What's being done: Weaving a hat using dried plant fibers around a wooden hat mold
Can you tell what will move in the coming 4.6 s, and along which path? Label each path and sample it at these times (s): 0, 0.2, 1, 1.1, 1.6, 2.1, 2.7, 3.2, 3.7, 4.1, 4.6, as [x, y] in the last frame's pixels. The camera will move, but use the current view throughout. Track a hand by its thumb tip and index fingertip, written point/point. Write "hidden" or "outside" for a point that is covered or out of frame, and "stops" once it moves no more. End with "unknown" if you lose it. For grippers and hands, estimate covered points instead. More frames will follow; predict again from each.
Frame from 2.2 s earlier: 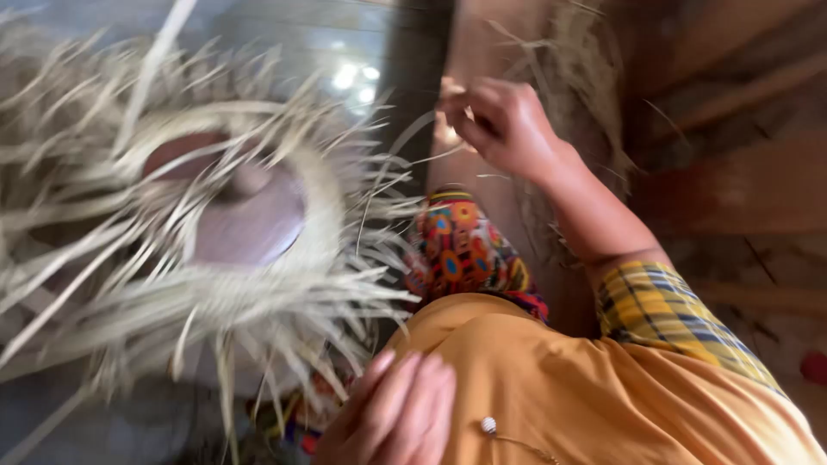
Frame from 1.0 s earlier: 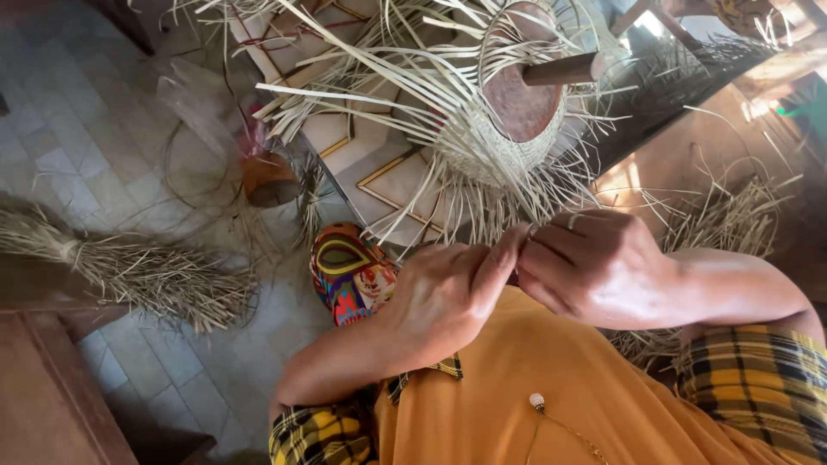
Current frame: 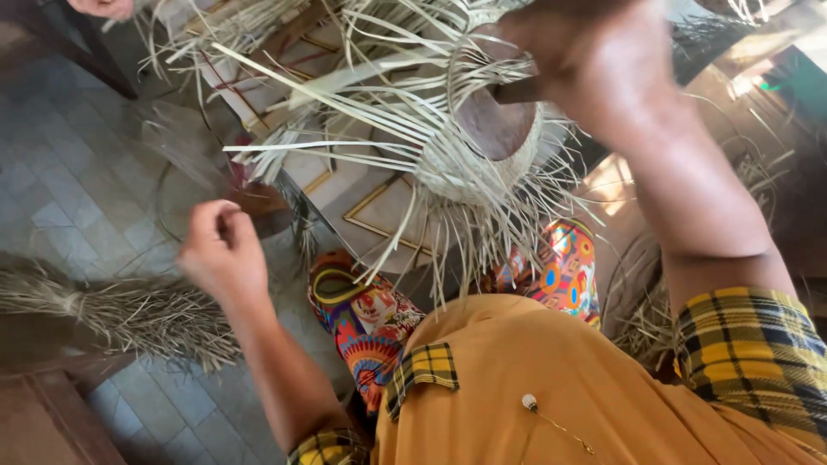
partly woven straw hat: [472, 168] [472, 168] [482, 137] [481, 139] [473, 156] [472, 162] [452, 172] [457, 171] [466, 164] [470, 159] [449, 177]
single dried fiber strand: [401, 62] [389, 25] [392, 269] [392, 279] [390, 311] [431, 240] hidden hidden hidden hidden hidden
left hand: [249, 205]/[250, 193] [376, 189]/[373, 164] [435, 136]/[434, 144] [437, 140]/[433, 143] [448, 138]/[439, 144] [380, 155]/[420, 152] [409, 185]/[413, 183] [413, 173]/[420, 162] [418, 169]/[421, 161] [415, 169]/[418, 160] [411, 173]/[416, 165]
right hand: [536, 30]/[516, 31] [489, 40]/[487, 36] [449, 216]/[434, 222] [445, 221]/[435, 226] [438, 236]/[422, 244] [442, 136]/[432, 137] [438, 133]/[442, 137] [430, 125]/[433, 135] [441, 116]/[449, 125] [437, 105]/[442, 110] [440, 129]/[428, 128]

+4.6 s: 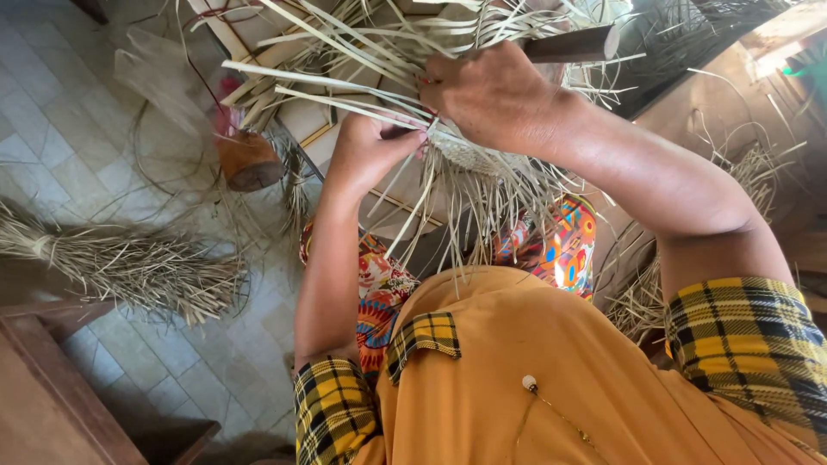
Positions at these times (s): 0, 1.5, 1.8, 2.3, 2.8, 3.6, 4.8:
partly woven straw hat: [473, 147] [485, 142] [485, 140] [490, 141] [495, 140] [496, 141] [487, 145]
left hand: [418, 142]/[424, 133] [430, 140]/[423, 132] [431, 141]/[422, 133] [434, 136]/[424, 129] [444, 126]/[437, 115] [443, 123]/[441, 115] [436, 133]/[433, 112]
right hand: [456, 94]/[443, 92] [467, 75]/[453, 83] [469, 77]/[481, 77] [468, 120]/[469, 110] [473, 130]/[476, 105] [452, 114]/[451, 122] [449, 114]/[446, 102]

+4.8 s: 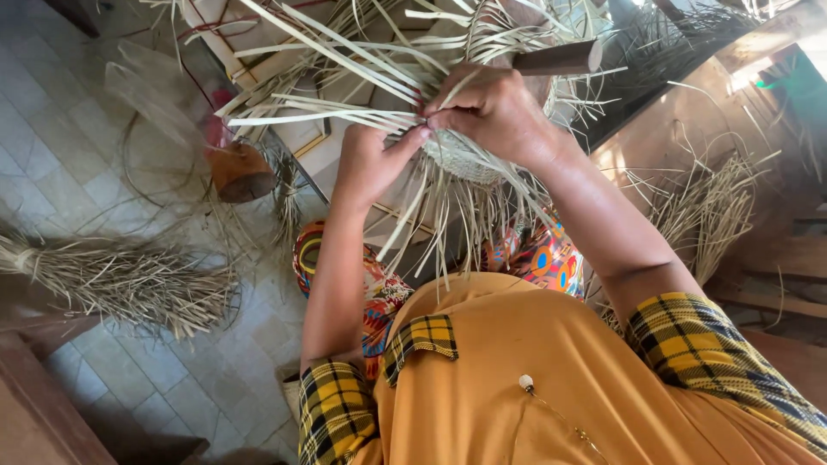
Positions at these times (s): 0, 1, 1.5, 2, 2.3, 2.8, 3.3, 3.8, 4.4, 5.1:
left hand: [423, 139]/[420, 119] [416, 151]/[417, 137] [416, 157]/[421, 145] [419, 151]/[419, 132] [418, 158]/[416, 145] [414, 159]/[419, 159] [410, 155]/[416, 141] [416, 155]/[411, 155] [417, 154]/[409, 139] [427, 150]/[414, 146]
right hand: [435, 120]/[431, 109] [440, 121]/[434, 113] [438, 135]/[431, 127] [441, 132]/[435, 129] [439, 132]/[433, 129] [433, 136]/[429, 132] [436, 133]/[430, 130] [437, 131]/[431, 128] [432, 114]/[439, 106] [454, 138]/[452, 126]

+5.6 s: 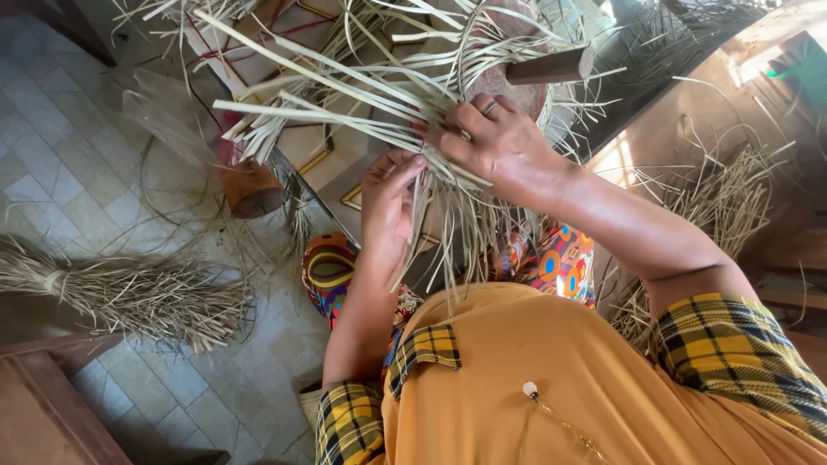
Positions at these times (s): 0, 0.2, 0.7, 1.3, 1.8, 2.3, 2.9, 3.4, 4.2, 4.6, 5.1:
right hand: [440, 141]/[437, 133] [419, 157]/[424, 146] [408, 156]/[410, 155] [429, 161]/[417, 160] [448, 144]/[428, 150] [425, 140]/[419, 139] [467, 140]/[429, 154] [449, 154]/[442, 156] [442, 151]/[430, 155] [451, 129]/[425, 122] [445, 147]/[420, 139]

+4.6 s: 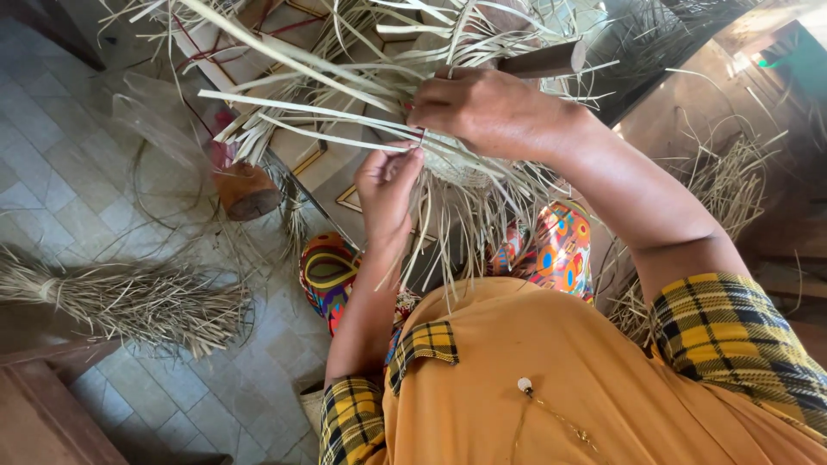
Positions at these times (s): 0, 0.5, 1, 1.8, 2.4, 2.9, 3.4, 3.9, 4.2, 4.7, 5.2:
partly woven straw hat: [465, 155] [468, 156] [470, 158] [468, 159] [468, 161] [466, 157] [478, 150] [476, 134] [464, 144] [467, 144] [473, 137]
left hand: [422, 158]/[413, 145] [420, 158]/[413, 143] [421, 159]/[415, 147] [423, 155]/[414, 139] [422, 152]/[418, 140] [414, 144]/[416, 144] [439, 137]/[435, 138] [408, 123]/[426, 136] [394, 150]/[397, 168] [403, 152]/[402, 159] [411, 145]/[417, 153]
right hand: [448, 127]/[421, 119] [442, 144]/[417, 137] [448, 150]/[431, 146] [426, 140]/[422, 132] [450, 142]/[435, 141] [440, 123]/[435, 115] [477, 225]/[485, 232] [444, 192]/[450, 187] [501, 166]/[501, 157] [415, 151]/[419, 149] [438, 167]/[435, 162]

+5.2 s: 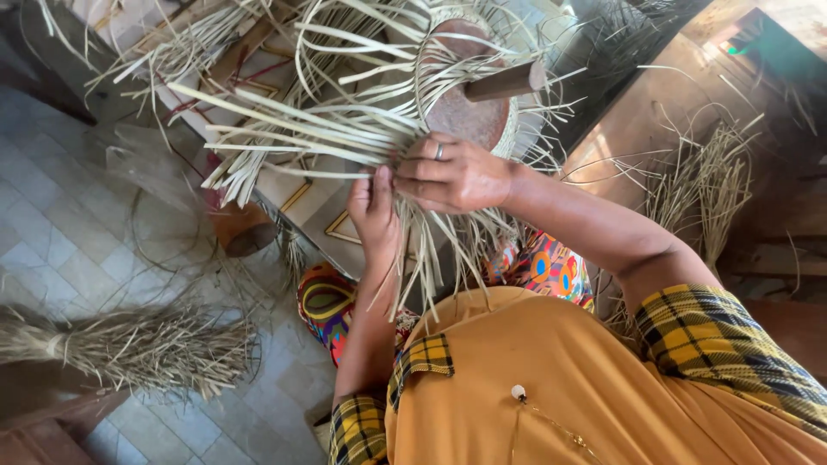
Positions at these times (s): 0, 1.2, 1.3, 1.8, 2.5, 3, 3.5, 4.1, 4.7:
left hand: [386, 170]/[392, 177] [470, 183]/[448, 148] [470, 183]/[447, 148] [482, 188]/[446, 143] [451, 197]/[458, 197] [497, 231]/[501, 223] [322, 305]/[322, 300] [331, 158]/[339, 164] [388, 160]/[390, 157]
right hand: [407, 192]/[405, 187] [396, 109]/[405, 113] [395, 113]/[411, 116] [415, 126]/[411, 117] [403, 111]/[403, 119] [389, 110]/[397, 123] unknown

